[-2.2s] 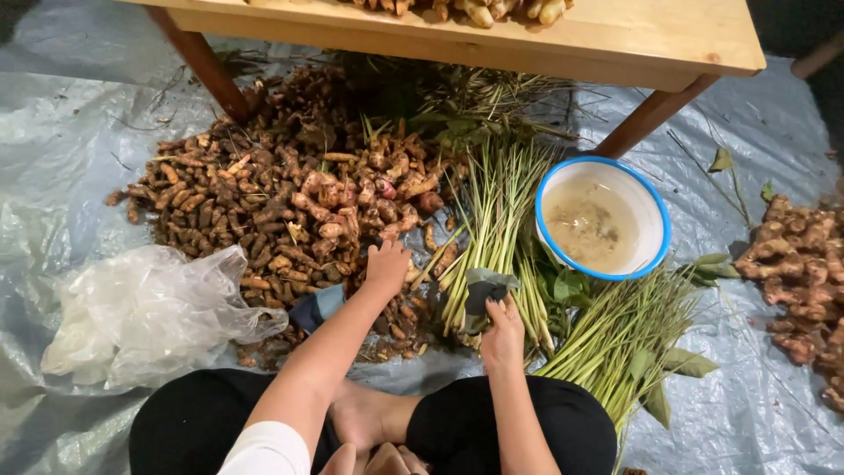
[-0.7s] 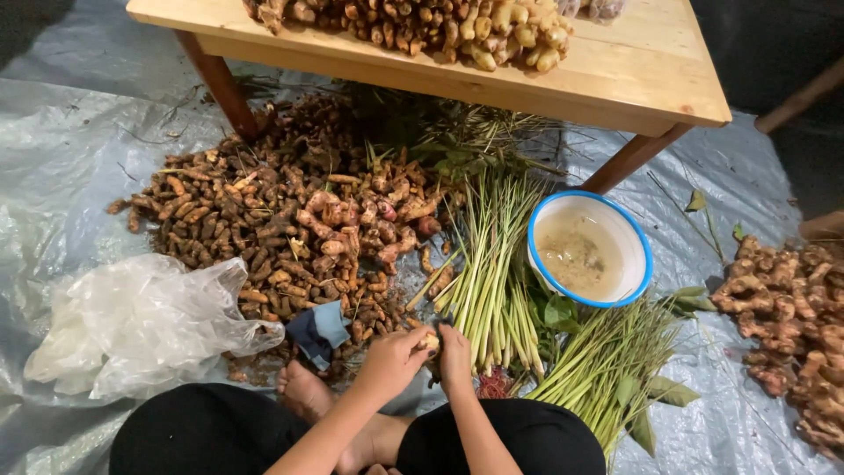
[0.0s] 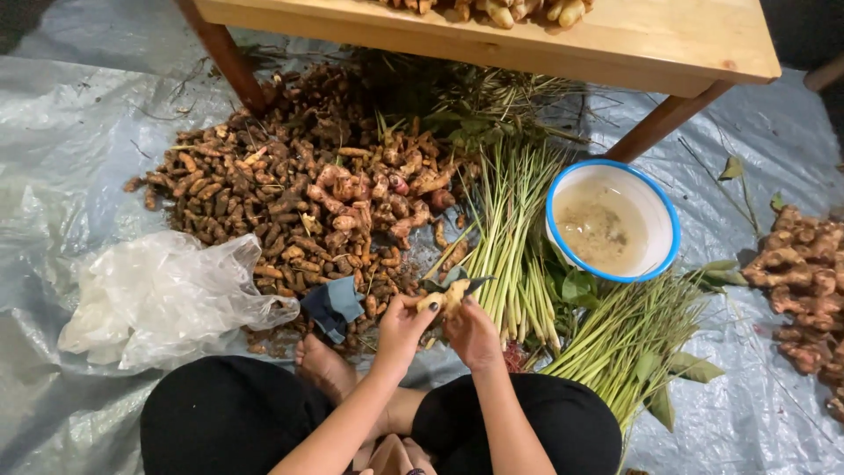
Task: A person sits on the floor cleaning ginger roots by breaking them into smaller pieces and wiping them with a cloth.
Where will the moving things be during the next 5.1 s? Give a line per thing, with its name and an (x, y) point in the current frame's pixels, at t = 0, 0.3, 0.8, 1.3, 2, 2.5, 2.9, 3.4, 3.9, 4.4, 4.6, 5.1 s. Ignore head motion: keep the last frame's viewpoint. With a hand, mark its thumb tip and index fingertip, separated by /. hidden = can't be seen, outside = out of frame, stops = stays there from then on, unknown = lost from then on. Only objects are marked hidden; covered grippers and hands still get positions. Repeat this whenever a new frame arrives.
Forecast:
pale knobby ginger root: (444, 300) (435, 299) (434, 299) (431, 301) (430, 294) (429, 313) (442, 310) (443, 309) (438, 322) (438, 329) (438, 330) (434, 334)
dark grey-green cloth: (460, 285) (460, 287) (476, 294) (438, 309) (447, 312) (443, 329) (454, 330) (450, 338) (467, 359) (442, 376) stops
left hand: (434, 306)/(425, 307) (437, 314)/(422, 313) (428, 313)/(416, 307) (429, 313)/(419, 308) (429, 314)/(415, 310) (438, 325)/(426, 320) (433, 327)/(430, 316) (430, 323)/(429, 319) (425, 332)/(419, 316) (427, 342)/(422, 314) (428, 344)/(425, 318) (418, 348)/(422, 321)
right hand: (465, 301)/(459, 289) (453, 298)/(447, 299) (470, 302)/(467, 288) (439, 311)/(440, 310) (459, 302)/(467, 300) (448, 302)/(445, 303) (471, 298)/(467, 286) (455, 311)/(454, 303) (483, 314)/(460, 302) (460, 338)/(459, 323) (459, 340)/(460, 323) (458, 348)/(455, 331)

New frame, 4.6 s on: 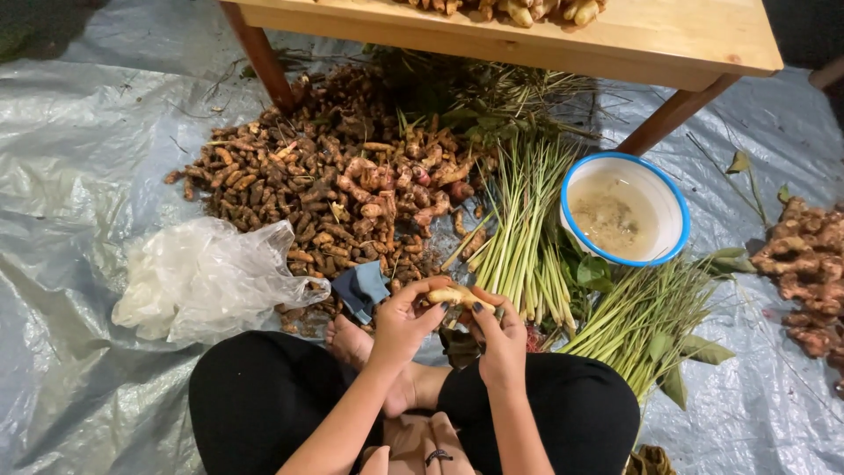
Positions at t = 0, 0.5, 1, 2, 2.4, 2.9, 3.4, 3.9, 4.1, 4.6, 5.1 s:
pale knobby ginger root: (456, 297) (453, 301) (449, 303) (442, 291) (441, 285) (435, 283) (439, 282) (436, 295) (435, 297) (439, 292) (438, 281)
dark grey-green cloth: (462, 342) (458, 340) (454, 342) (447, 332) (458, 302) (451, 285) (461, 318) (454, 276) (458, 289) (454, 326) (453, 309)
left hand: (448, 308)/(444, 285) (438, 313)/(441, 288) (435, 310)/(436, 293) (428, 297)/(435, 308) (438, 304)/(434, 310) (439, 300)/(434, 306) (436, 297)/(434, 303) (435, 300)/(433, 308) (433, 301)/(429, 311) (432, 298)/(429, 309) (436, 308)/(437, 297)
right hand: (476, 307)/(477, 292) (475, 314)/(472, 299) (468, 314)/(465, 301) (464, 307)/(467, 288) (473, 295)/(468, 276) (460, 286)/(457, 269) (483, 284)/(480, 287) (461, 285)/(454, 273) (462, 289)/(452, 280) (476, 291)/(473, 284) (468, 305)/(452, 299)

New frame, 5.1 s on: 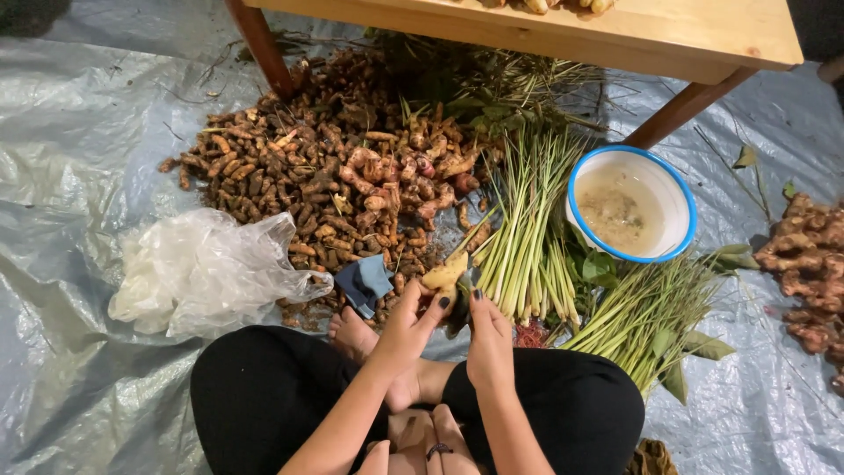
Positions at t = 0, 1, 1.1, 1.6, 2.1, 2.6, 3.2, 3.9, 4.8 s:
pale knobby ginger root: (446, 274) (452, 280) (448, 274) (443, 269) (443, 279) (441, 282) (425, 288) (423, 287) (428, 303)
dark grey-green cloth: (460, 303) (478, 293) (475, 293) (453, 306) (453, 307) (447, 307) (437, 317) (434, 322) (448, 326)
left hand: (444, 302)/(444, 291) (440, 289)/(442, 304) (435, 286)/(439, 301) (441, 292)/(444, 289) (443, 306)/(421, 271) (436, 285)/(441, 269) (410, 279)/(426, 288) (406, 276)/(427, 274) (404, 267)/(427, 296)
right hand: (476, 300)/(459, 293) (488, 286)/(477, 290) (496, 281)/(486, 282) (464, 294)/(462, 274) (459, 302)/(456, 285) (454, 308)/(449, 303) (445, 298)/(443, 308) (439, 313)/(435, 302) (464, 284)/(461, 292)

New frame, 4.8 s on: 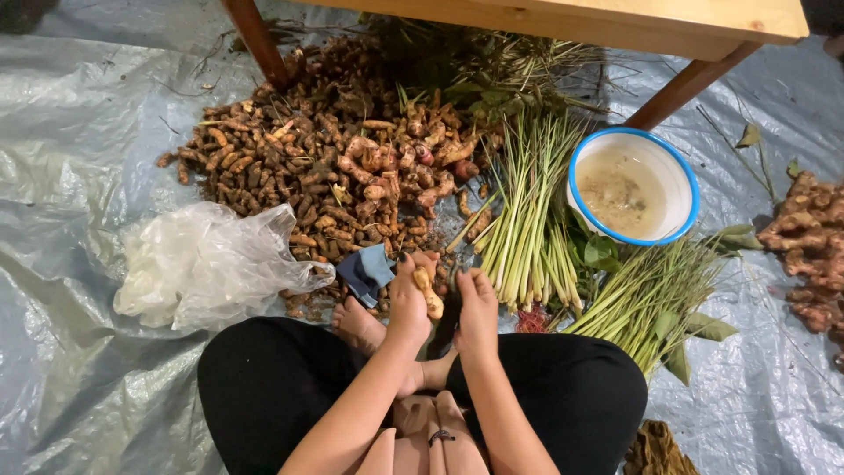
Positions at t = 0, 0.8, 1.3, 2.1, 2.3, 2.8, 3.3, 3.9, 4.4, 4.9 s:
pale knobby ginger root: (427, 292) (414, 271) (414, 274) (410, 284) (412, 287) (423, 297) (420, 294) (430, 304) stops
dark grey-green cloth: (448, 314) (424, 295) (453, 282) (449, 339) (448, 342) (443, 328) (445, 333) (443, 347) (454, 360) (440, 364)
left hand: (403, 256)/(426, 284) (386, 240)/(411, 260) (373, 240)/(412, 259) (373, 234)/(395, 262) (373, 234)/(395, 264) (404, 245)/(413, 272) (391, 242)/(404, 271) (418, 247)/(419, 282) (407, 242)/(412, 276) (406, 241)/(411, 276)
right hand: (464, 272)/(461, 280) (428, 315)/(418, 302) (457, 281)/(455, 274) (465, 291)/(455, 306) (429, 305)/(435, 289) (442, 299)/(437, 299) (440, 309)/(443, 286) (458, 289)/(447, 293) (444, 315)/(442, 300) (440, 308)/(441, 303)

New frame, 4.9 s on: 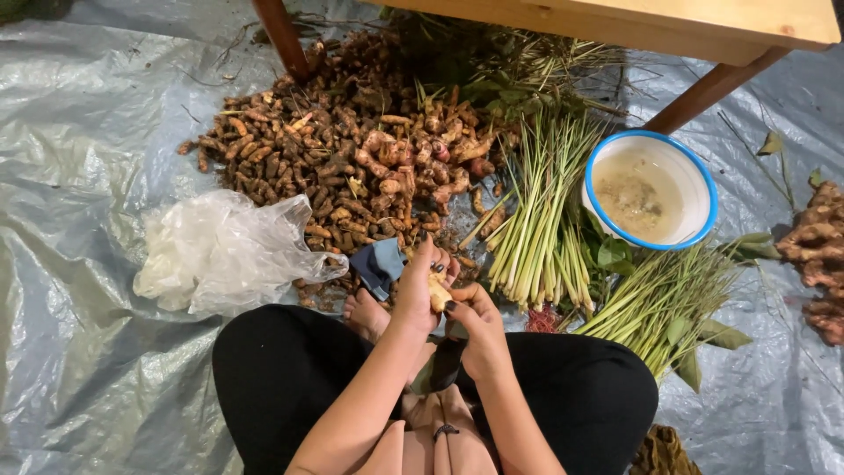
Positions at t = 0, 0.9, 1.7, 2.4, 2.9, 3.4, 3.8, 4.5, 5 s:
pale knobby ginger root: (438, 293) (431, 288) (429, 292) (433, 293) (432, 296) (441, 288) (438, 284) (446, 278) (448, 282)
dark grey-green cloth: (448, 359) (453, 355) (456, 353) (512, 307) (460, 356) (458, 352) (477, 343) (472, 312) (480, 312)
left hand: (419, 235)/(423, 270) (409, 233)/(415, 265) (404, 235)/(415, 267) (426, 243)/(431, 262) (431, 236)/(426, 268) (411, 238)/(437, 262) (404, 237)/(435, 259) (425, 246)/(443, 255) (441, 253)/(445, 259)
right hand: (450, 303)/(451, 298) (447, 308)/(449, 301) (453, 307)/(453, 294) (454, 310)/(454, 303) (462, 308)/(453, 307) (463, 300)/(458, 302) (478, 293)/(473, 304) (460, 297)/(463, 287) (472, 291)/(468, 286)

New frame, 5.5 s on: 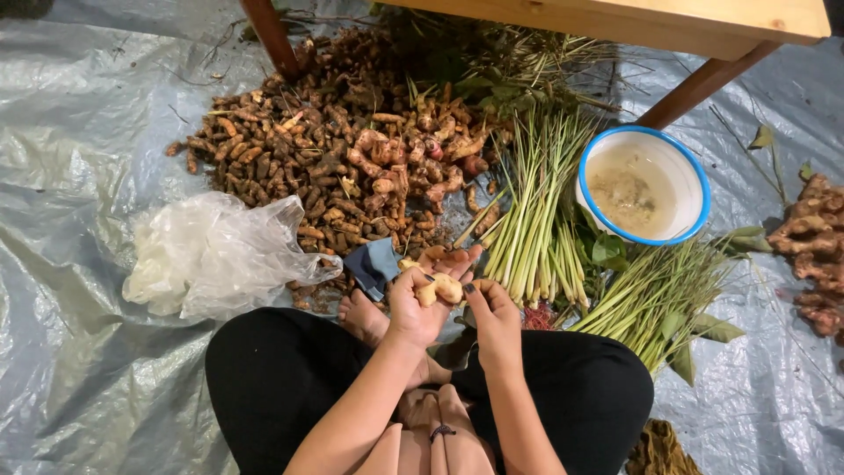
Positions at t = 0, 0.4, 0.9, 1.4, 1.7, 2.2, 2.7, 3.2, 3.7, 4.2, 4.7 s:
dark grey-green cloth: (460, 342) (465, 339) (477, 305) (460, 344) (457, 345) (454, 345) (468, 313) (466, 321) (465, 330) (478, 318) (465, 271)
left hand: (428, 276)/(437, 253) (417, 275)/(434, 243) (420, 267)/(430, 247) (429, 248)/(429, 267) (433, 250)/(433, 272) (434, 249)/(432, 274) (423, 243)/(429, 271) (422, 240)/(437, 274) (425, 242)/(438, 272) (423, 250)/(432, 260) (407, 254)/(433, 263)
right hand: (471, 291)/(465, 292) (472, 290)/(469, 298) (491, 296)/(493, 271) (459, 299)/(459, 278) (452, 297)/(456, 282) (452, 295)/(456, 281) (452, 290)/(447, 278) (453, 291)/(450, 286) (455, 298)/(455, 286) (476, 296)/(476, 280) (483, 263)/(484, 248)

